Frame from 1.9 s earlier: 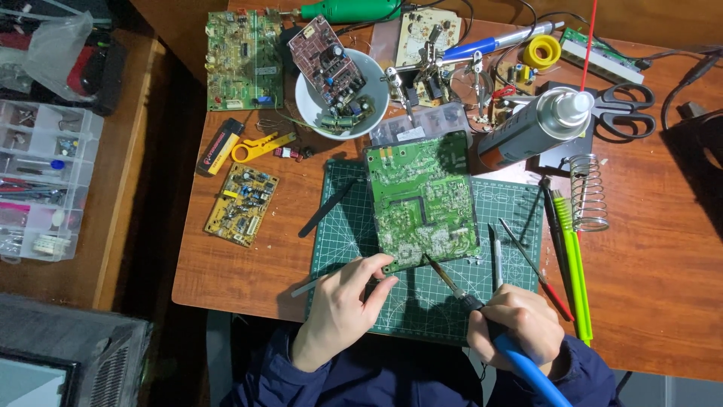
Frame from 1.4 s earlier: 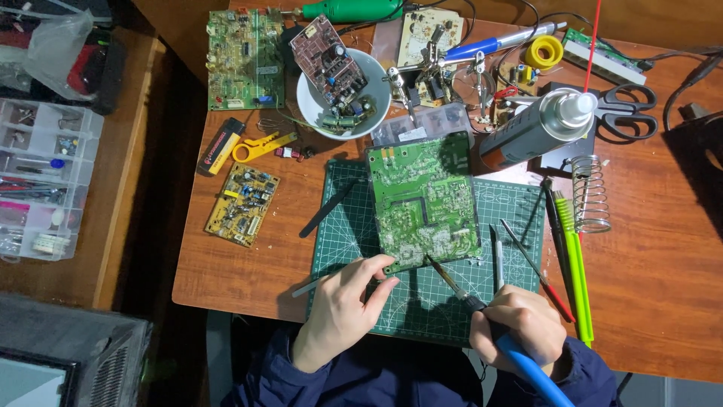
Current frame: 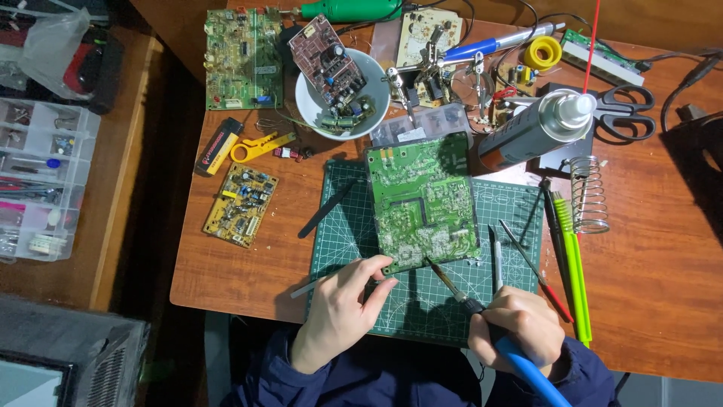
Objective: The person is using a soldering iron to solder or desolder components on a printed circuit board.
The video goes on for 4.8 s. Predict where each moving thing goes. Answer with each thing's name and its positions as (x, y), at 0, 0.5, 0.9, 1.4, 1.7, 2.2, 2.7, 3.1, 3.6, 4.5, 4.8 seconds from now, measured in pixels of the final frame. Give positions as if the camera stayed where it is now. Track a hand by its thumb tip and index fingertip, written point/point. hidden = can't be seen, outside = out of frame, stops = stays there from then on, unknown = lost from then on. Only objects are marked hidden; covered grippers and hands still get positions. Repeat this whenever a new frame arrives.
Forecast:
slim silver metal tool: (315, 283) (315, 283) (315, 283) (315, 283) (315, 283) (315, 283) (315, 283) (313, 283) (321, 262) stops
left hand: (392, 281)/(389, 263) (392, 282)/(389, 262) (392, 282)/(391, 263) (391, 282)/(390, 263) (392, 282)/(389, 262) (391, 281)/(390, 263) (391, 281)/(387, 259) (392, 273)/(387, 240) stops
right hand: (472, 312)/(485, 324) (476, 311)/(489, 322) (478, 311)/(492, 322) (476, 311)/(491, 321) (480, 312)/(494, 321) (473, 309)/(487, 319) (484, 306)/(494, 318) (487, 303)/(497, 323) (484, 306)/(499, 326) (468, 313)/(478, 326) (468, 317)/(477, 325)

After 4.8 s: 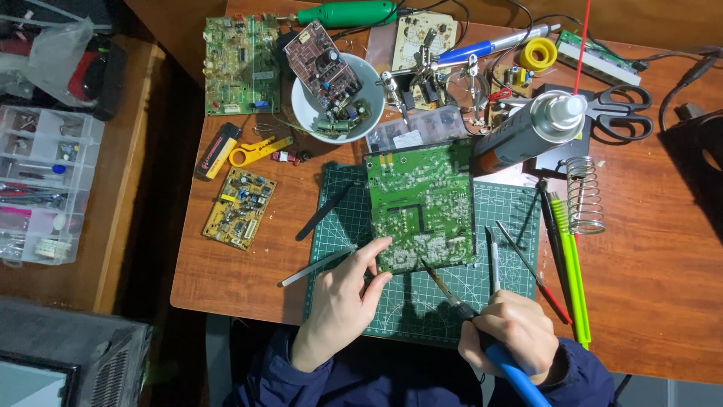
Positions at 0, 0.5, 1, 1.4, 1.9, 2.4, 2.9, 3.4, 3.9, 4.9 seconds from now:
blue-handled soldering iron: (490, 344) (489, 342) (494, 342) (491, 341) (494, 343) (496, 344) (503, 344) stops
right hand: (463, 318)/(471, 326) (462, 314)/(473, 323) (466, 317)/(475, 321) (465, 313)/(476, 324) (469, 317)/(478, 323) (469, 317)/(479, 324) (477, 320)/(487, 325) (482, 318)/(492, 327) (481, 317)/(493, 332) (485, 313)/(497, 331)

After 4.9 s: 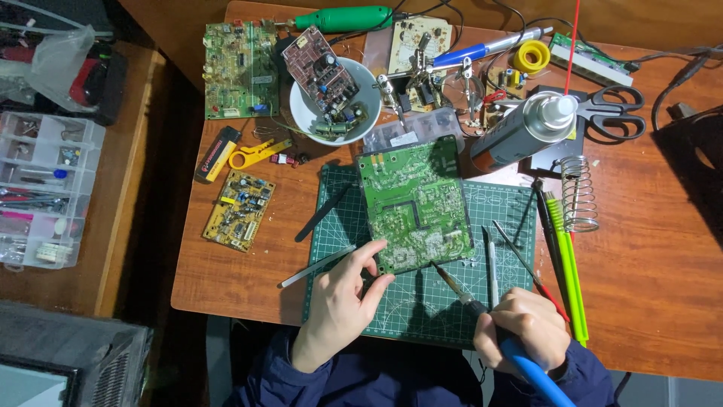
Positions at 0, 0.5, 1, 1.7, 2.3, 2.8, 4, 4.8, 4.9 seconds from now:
blue-handled soldering iron: (505, 340) (504, 342) (511, 341) (512, 344) (501, 336) (507, 343) (516, 349) (491, 329) (491, 329)
right hand: (482, 310)/(494, 328) (479, 311)/(492, 330) (487, 309)/(497, 325) (486, 315)/(496, 330) (474, 306)/(487, 318) (490, 319)/(494, 335) (492, 320)/(501, 337) (464, 302)/(475, 309) (464, 301)/(474, 308)

